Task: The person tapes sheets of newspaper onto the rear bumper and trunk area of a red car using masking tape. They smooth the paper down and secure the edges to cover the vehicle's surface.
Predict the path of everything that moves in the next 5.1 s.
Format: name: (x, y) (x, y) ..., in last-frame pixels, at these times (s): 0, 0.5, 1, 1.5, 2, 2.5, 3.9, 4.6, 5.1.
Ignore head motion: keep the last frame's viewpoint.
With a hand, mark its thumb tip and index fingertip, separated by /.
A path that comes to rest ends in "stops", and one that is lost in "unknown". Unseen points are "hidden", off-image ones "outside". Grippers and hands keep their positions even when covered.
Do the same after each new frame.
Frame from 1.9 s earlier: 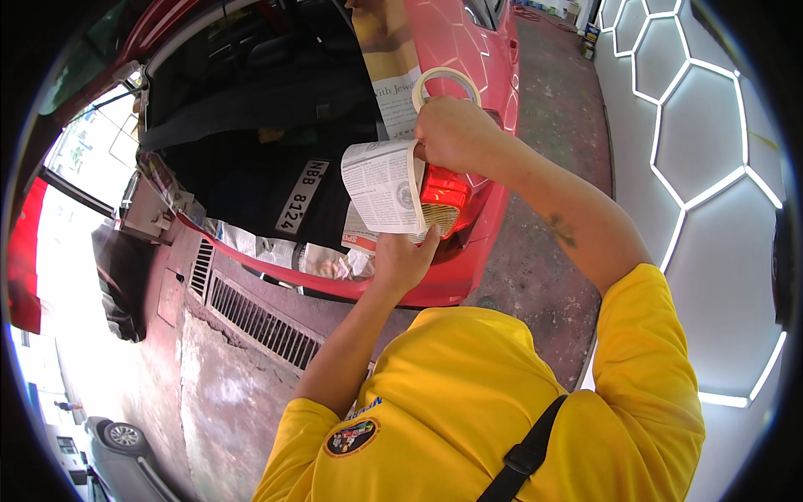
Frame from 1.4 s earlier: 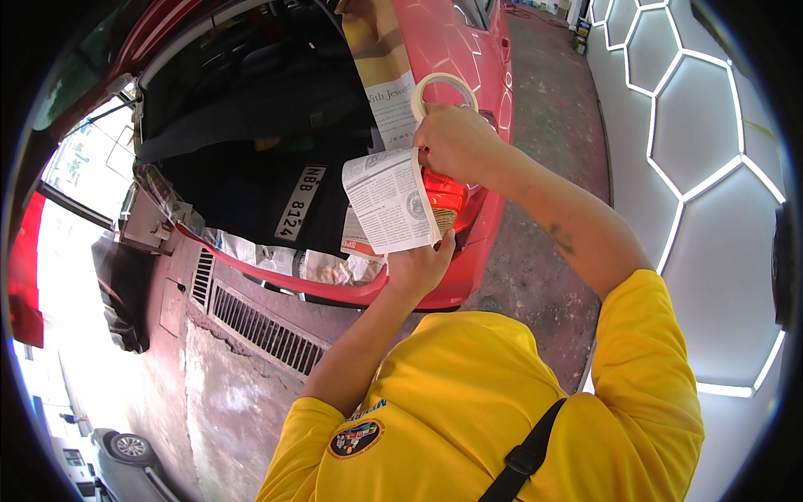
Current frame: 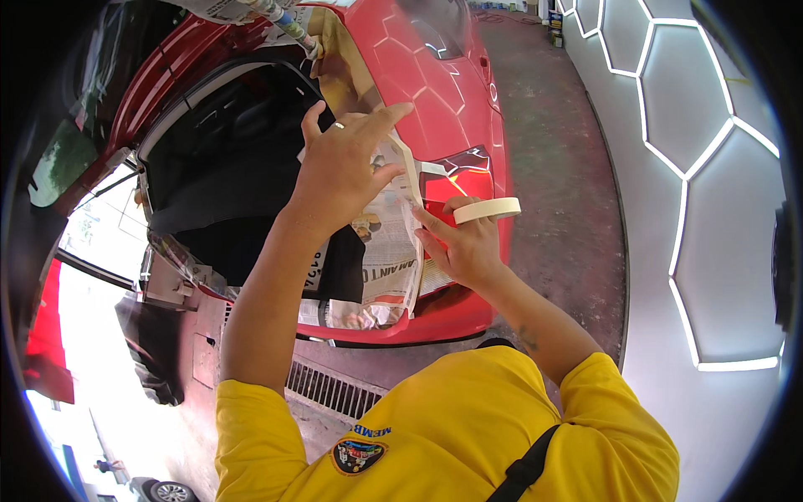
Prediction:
roll of masking tape: (488, 210) (490, 221) (490, 204) (494, 194) (491, 177) (491, 185) (486, 166) stops
newspaper sheet with bold headline and red banner: (386, 236) (388, 222) (388, 218) (393, 222) (397, 219) (395, 220) (399, 221) (393, 207) (398, 231)
left hand: (398, 169)/(408, 110) (419, 137)/(413, 131) (415, 136)/(408, 131) (405, 159)/(394, 152) (397, 164)/(385, 158) (397, 166)/(385, 164) (407, 160)/(403, 152) (383, 122)/(367, 112) (412, 190)/(411, 162)
right hand: (423, 235)/(418, 212) (423, 231)/(420, 205) (415, 217)/(425, 183) (415, 227)/(423, 187) (415, 234)/(420, 182) (417, 232)/(421, 179) (431, 224)/(429, 172) (430, 224)/(427, 171) (424, 220)/(423, 170)

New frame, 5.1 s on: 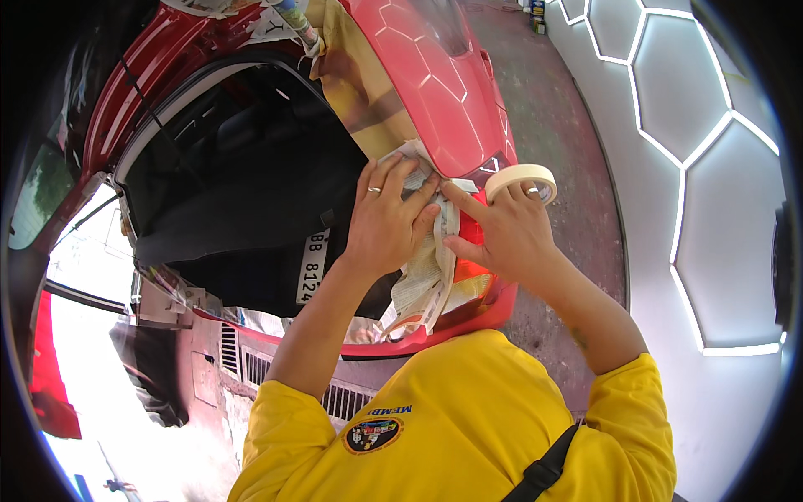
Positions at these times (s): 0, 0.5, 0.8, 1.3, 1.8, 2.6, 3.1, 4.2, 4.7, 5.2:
roll of masking tape: (521, 184) (511, 178) (504, 183) (501, 178) (414, 154) (485, 167) (503, 184) (513, 188) (508, 183) (508, 183)
newspaper sheet with bold headline and red banner: (424, 254) (425, 239) (433, 237) (438, 239) (438, 247) (437, 222) (435, 213) (442, 235) (428, 249) (422, 249)
left hand: (437, 207)/(434, 175) (408, 247)/(405, 230) (406, 240)/(401, 227) (442, 293)/(433, 274) (415, 261)/(405, 252) (454, 255)/(431, 228) (452, 256)/(445, 226) (420, 214)/(409, 204) (420, 245)/(413, 180) (413, 219)/(418, 198)
right hand: (452, 239)/(448, 184) (441, 232)/(447, 191) (444, 220)/(453, 189) (454, 218)/(450, 187) (397, 188)/(396, 185) (436, 214)/(431, 210) (454, 217)/(450, 202) (451, 218)/(445, 193) (457, 213)/(448, 195) (450, 208)/(448, 195)

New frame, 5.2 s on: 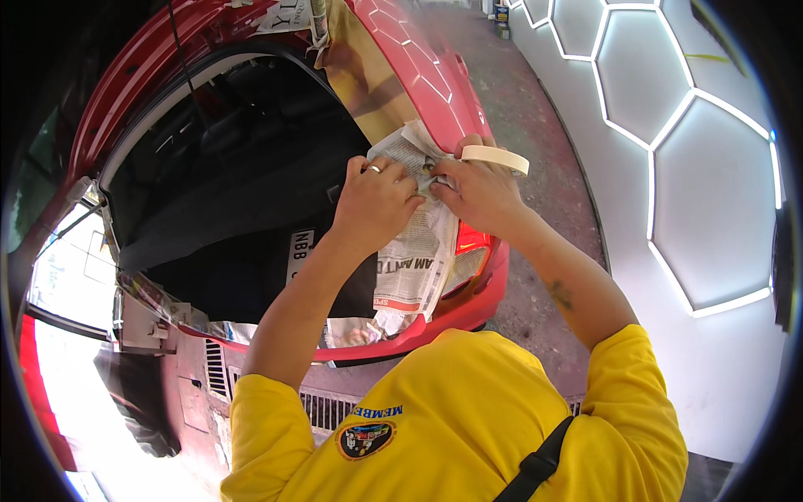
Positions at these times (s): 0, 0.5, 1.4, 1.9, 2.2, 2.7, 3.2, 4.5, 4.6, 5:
roll of masking tape: (496, 159) (476, 181) (516, 255) (519, 256) (517, 249) (519, 270) (501, 298) (491, 108) (486, 108) (489, 100)
newspaper sheet with bold headline and red banner: (417, 233) (422, 243) (427, 212) (413, 216) (417, 230) stops
left hand: (410, 199)/(413, 180) (413, 178)/(409, 171) (425, 211)/(417, 174) (486, 217)/(447, 170) (494, 273)/(486, 232) (512, 299)/(495, 273) (483, 297)/(478, 284) (448, 200)/(454, 212) (451, 201)/(458, 213) (459, 199)/(458, 219)
right hand: (444, 186)/(441, 175) (434, 189)/(433, 187) (522, 276)/(547, 206) (519, 277)/(545, 212) (513, 278)/(543, 211) (511, 304)/(517, 251) (503, 332)/(496, 275) (448, 174)/(455, 160) (448, 172)/(454, 159) (453, 162)/(444, 133)

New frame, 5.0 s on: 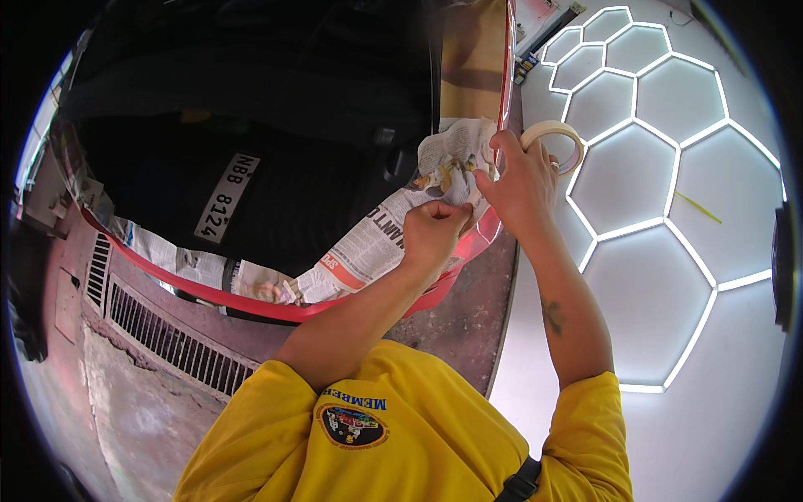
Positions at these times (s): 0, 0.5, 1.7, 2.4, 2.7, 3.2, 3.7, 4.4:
roll of masking tape: (552, 147) (557, 178) (458, 295) (409, 333) (384, 326) (575, 255) (497, 158) (505, 141)
strip of masking tape: hidden hidden hidden hidden hidden (409, 277) (437, 234) (455, 233)
left hand: (467, 206)/(458, 222) (479, 225)/(465, 209) (440, 322)/(453, 290) (393, 345)/(396, 330) (370, 330)/(369, 321) (384, 285)/(372, 289) (423, 240)/(419, 249) (435, 249)/(417, 268)
right hand: (485, 172)/(497, 145) (493, 194)/(497, 173) (444, 333)/(488, 266) (410, 362)/(416, 301) (384, 350)/(394, 290) (616, 246)/(615, 235) (444, 224)/(457, 214) (469, 202)/(466, 170)

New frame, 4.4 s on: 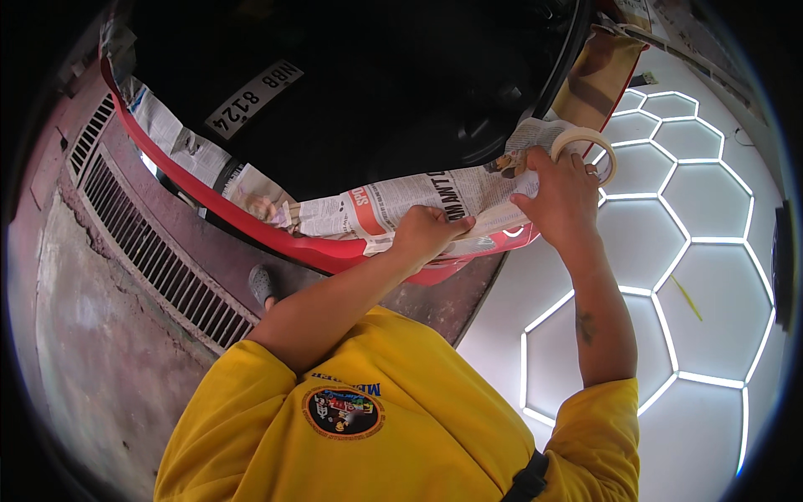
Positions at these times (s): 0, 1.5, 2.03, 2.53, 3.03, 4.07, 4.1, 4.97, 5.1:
roll of masking tape: (583, 157) (397, 316) (280, 300) (262, 328) (318, 310) (390, 301) (397, 302) stops
strip of masking tape: hidden hidden hidden hidden (306, 305) (368, 250) (373, 249) (372, 235) (374, 241)
left hand: (467, 227)/(443, 239) (398, 343)/(375, 322) (266, 297)/(268, 289) (250, 318)/(253, 313) (295, 300)/(293, 294) (357, 241)/(354, 230) (363, 236)/(359, 225) (362, 219)/(363, 209) (363, 225)/(365, 215)
right hand: (523, 195)/(536, 164) (407, 340)/(388, 294) (283, 331)/(296, 274) (255, 347)/(279, 308) (320, 313)/(335, 304) (367, 264)/(372, 266) (374, 259)/(379, 263) stops

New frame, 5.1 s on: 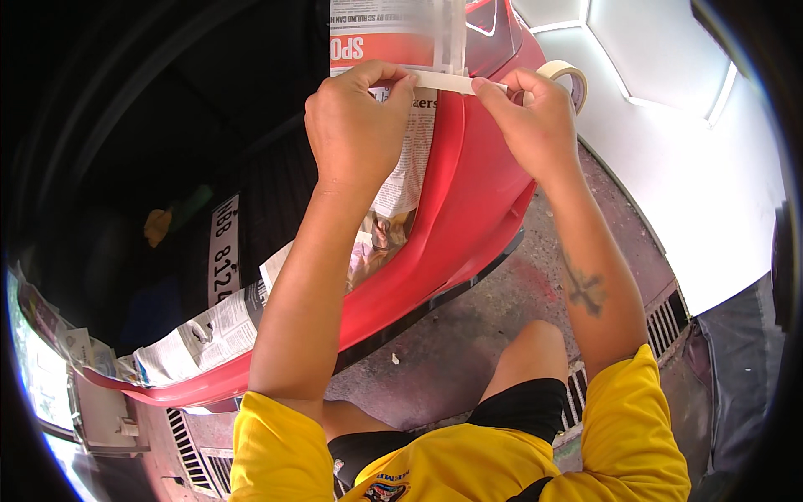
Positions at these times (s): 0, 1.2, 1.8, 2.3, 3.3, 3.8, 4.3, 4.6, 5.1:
roll of masking tape: (561, 87) (548, 85) (558, 71) (557, 68) (537, 67) (540, 61) (535, 68) (539, 72) (539, 79)
strip of masking tape: (444, 83) (442, 86) (445, 82) (450, 80) (455, 85) (457, 85) (464, 86) (465, 86) (474, 87)
left hand: (407, 80)/(394, 79) (418, 84)/(399, 80) (423, 79)/(382, 62) (417, 77)/(379, 30) (424, 71)/(434, 43) (428, 71)/(438, 64) (430, 66)/(433, 61) (431, 67)/(440, 63) (448, 63)/(446, 44)
right hand: (477, 85)/(493, 105) (456, 92)/(481, 105) (467, 83)/(492, 92) (469, 83)/(492, 93) (463, 95)/(482, 90) (469, 96)/(487, 88) (465, 94)/(485, 94) (472, 92)/(489, 92) (482, 96)/(490, 101)

